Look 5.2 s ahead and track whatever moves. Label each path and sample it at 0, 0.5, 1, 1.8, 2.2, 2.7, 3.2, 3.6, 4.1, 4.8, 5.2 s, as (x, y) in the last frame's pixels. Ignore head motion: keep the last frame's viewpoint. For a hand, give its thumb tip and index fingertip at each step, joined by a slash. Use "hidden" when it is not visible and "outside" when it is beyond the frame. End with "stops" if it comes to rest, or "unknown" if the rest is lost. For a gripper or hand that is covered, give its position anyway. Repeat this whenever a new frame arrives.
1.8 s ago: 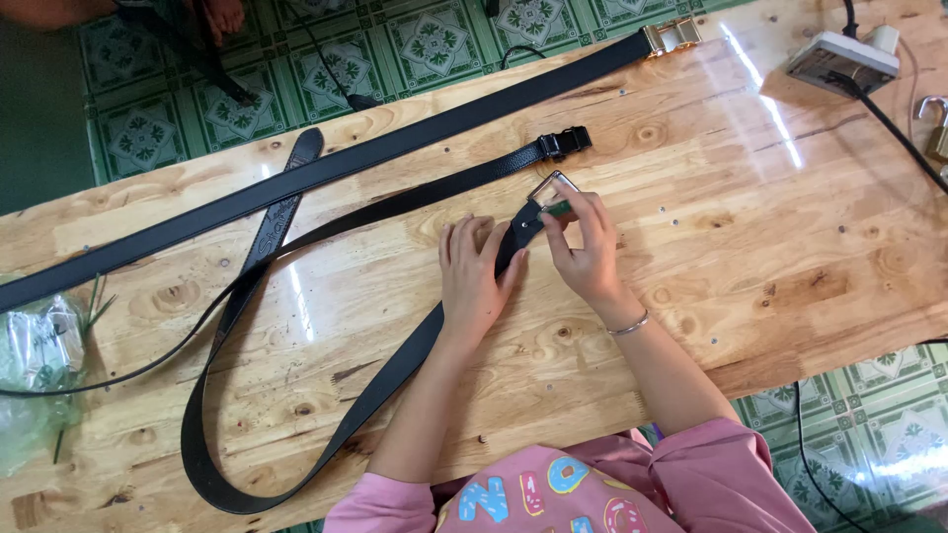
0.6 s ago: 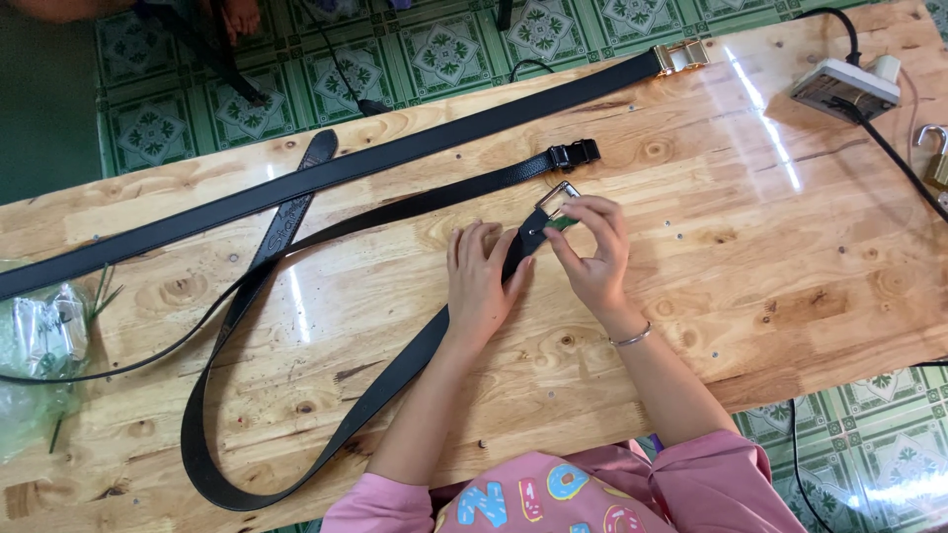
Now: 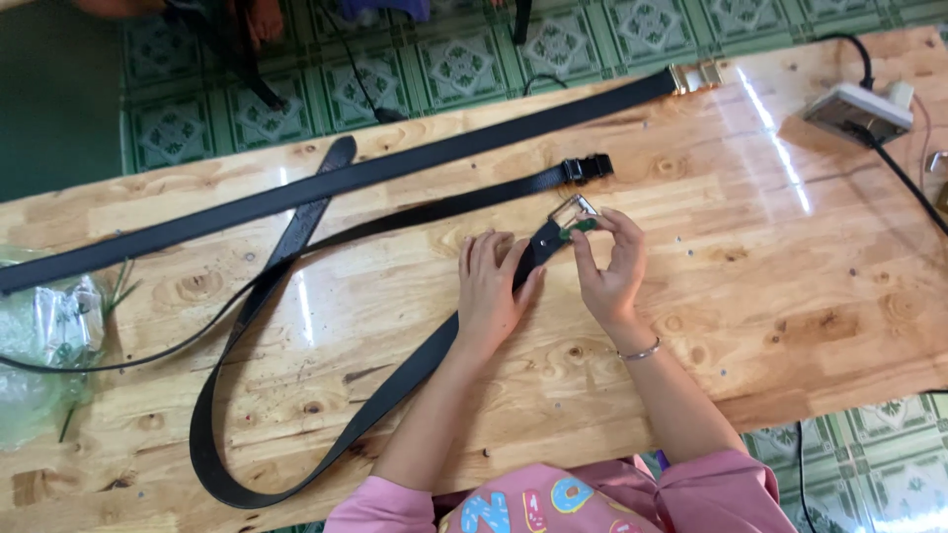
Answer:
right hand: (574, 231)/(605, 210) (562, 232)/(584, 209) (557, 239)/(565, 216) (557, 238)/(565, 217) (552, 239)/(568, 222) (555, 238)/(565, 223) (551, 230)/(556, 212) (562, 234)/(588, 202) (567, 229)/(570, 216) (587, 235)/(582, 203) (589, 232)/(591, 197)

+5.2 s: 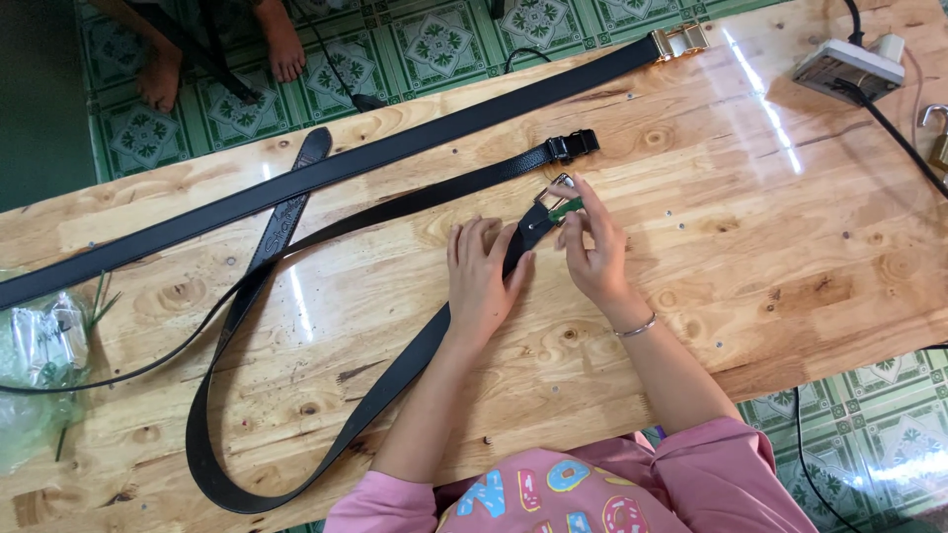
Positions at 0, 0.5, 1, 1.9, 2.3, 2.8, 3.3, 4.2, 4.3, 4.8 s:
right hand: (576, 213)/(576, 177) (570, 214)/(588, 180) (556, 219)/(569, 178) (577, 214)/(592, 185) (570, 215)/(580, 189) (562, 224)/(562, 196) (557, 227)/(550, 205) (555, 218)/(561, 194) stops

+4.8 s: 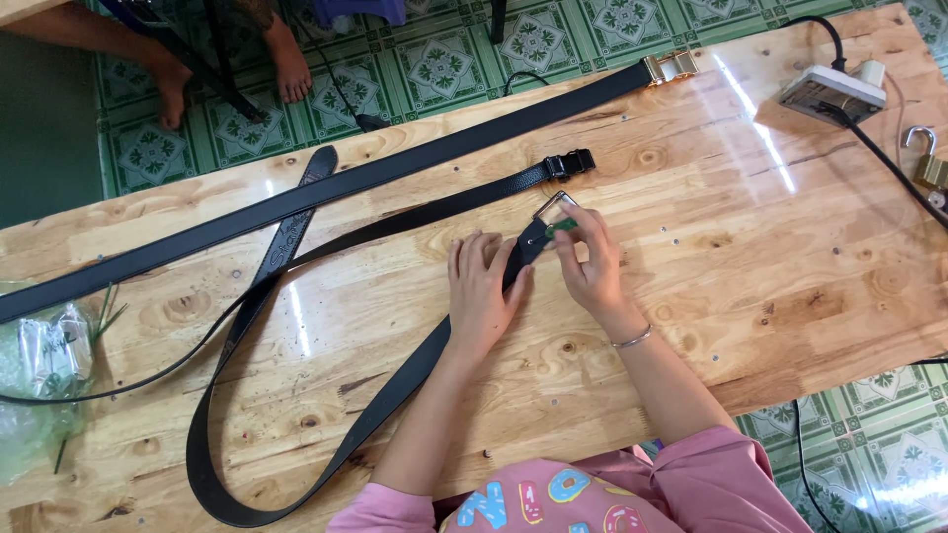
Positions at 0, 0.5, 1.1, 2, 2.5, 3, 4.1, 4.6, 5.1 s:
left hand: (529, 267)/(513, 242) (530, 267)/(513, 243) (528, 268)/(511, 243) (529, 267)/(512, 242) (529, 267)/(512, 242) (528, 267)/(512, 242) (525, 272)/(508, 243) outside/(428, 530) (538, 504)/(534, 430)

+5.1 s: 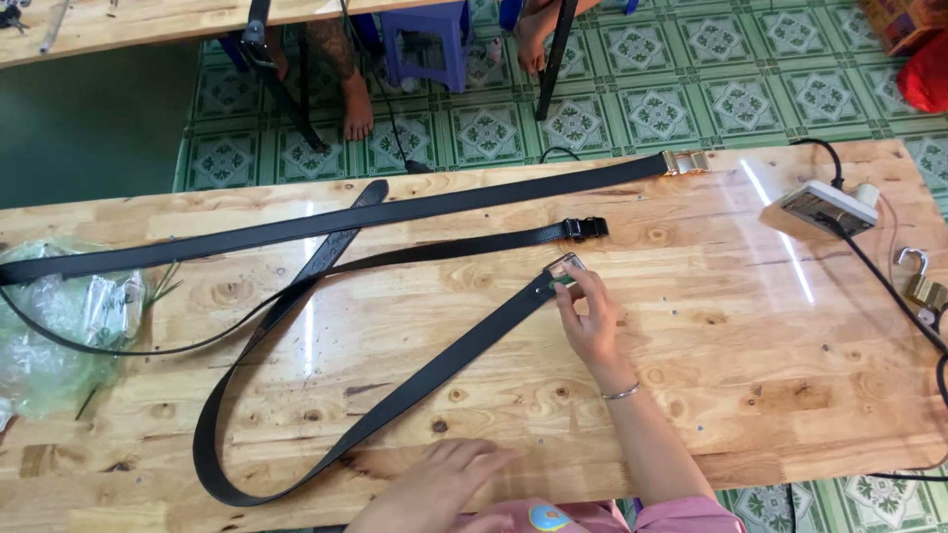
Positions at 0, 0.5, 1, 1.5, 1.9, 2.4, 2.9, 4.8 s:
small green-handled screwdriver: (563, 281) (562, 277) (566, 274) (566, 275) (574, 273) (567, 277) (567, 279) (633, 264)
left hand: (511, 520)/(519, 455) (562, 512)/(578, 453) (481, 339)/(470, 306) (524, 326)/(517, 290) (522, 319)/(522, 295) (521, 322)/(521, 298) (522, 320)/(521, 300) (515, 422)/(524, 388)
right hand: (559, 286)/(565, 268) (553, 285)/(568, 259) (557, 279)/(579, 249) (556, 278)/(577, 251) (565, 279)/(588, 254) (558, 281)/(575, 257) (563, 279)/(572, 259) (655, 254)/(653, 251)

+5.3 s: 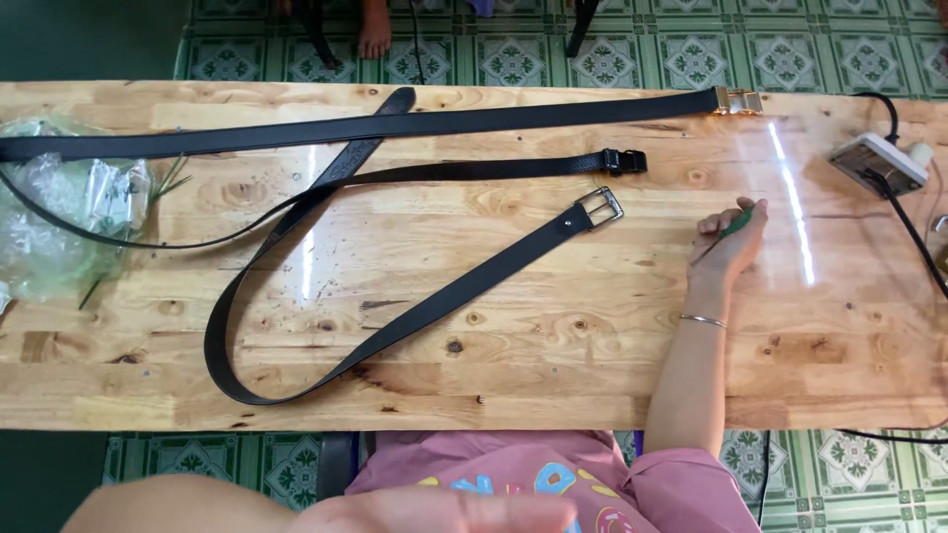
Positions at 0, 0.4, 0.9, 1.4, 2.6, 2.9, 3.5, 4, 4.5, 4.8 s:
small green-handled screwdriver: (730, 228) (646, 202) (624, 218) (622, 217) (616, 214) (623, 221) (625, 212) stops
right hand: (771, 208)/(745, 204) (684, 189)/(663, 193) (662, 196)/(646, 202) (663, 194)/(644, 204) (600, 213)/(606, 203) (598, 212)/(616, 216) (612, 215)/(617, 202) (611, 216)/(614, 202) (612, 217)/(615, 205) (611, 216)/(610, 208)

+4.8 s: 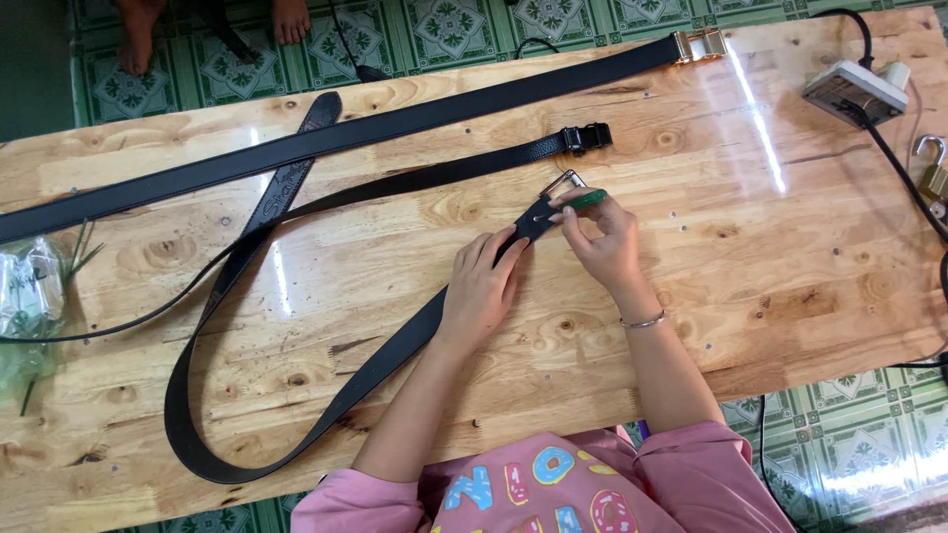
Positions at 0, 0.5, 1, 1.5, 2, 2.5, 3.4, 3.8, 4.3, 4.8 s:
small green-handled screwdriver: (581, 201) (575, 206) (578, 215) (574, 210) (659, 185) (661, 166) (633, 183) (632, 195) (625, 195) (615, 216)
narrow black belt with black buckle: (324, 203) (324, 203) (324, 203) (324, 203) (327, 201) (342, 192) stops
left hand: (514, 266)/(527, 243) (515, 265)/(527, 243) (516, 266)/(530, 244) (521, 265)/(532, 243) (573, 172)/(578, 127) (581, 226)/(590, 194) (569, 212)/(565, 183) (567, 211)/(563, 179) (569, 216)/(566, 188) (565, 217)/(565, 190)
right hand: (570, 207)/(567, 198) (556, 211)/(579, 180) (550, 213)/(556, 212) (546, 211)/(558, 229) (642, 158)/(651, 158) (673, 156)/(669, 159) (633, 171)/(626, 176) (635, 182)/(630, 180) (634, 187)/(621, 187) (618, 206)/(605, 205)

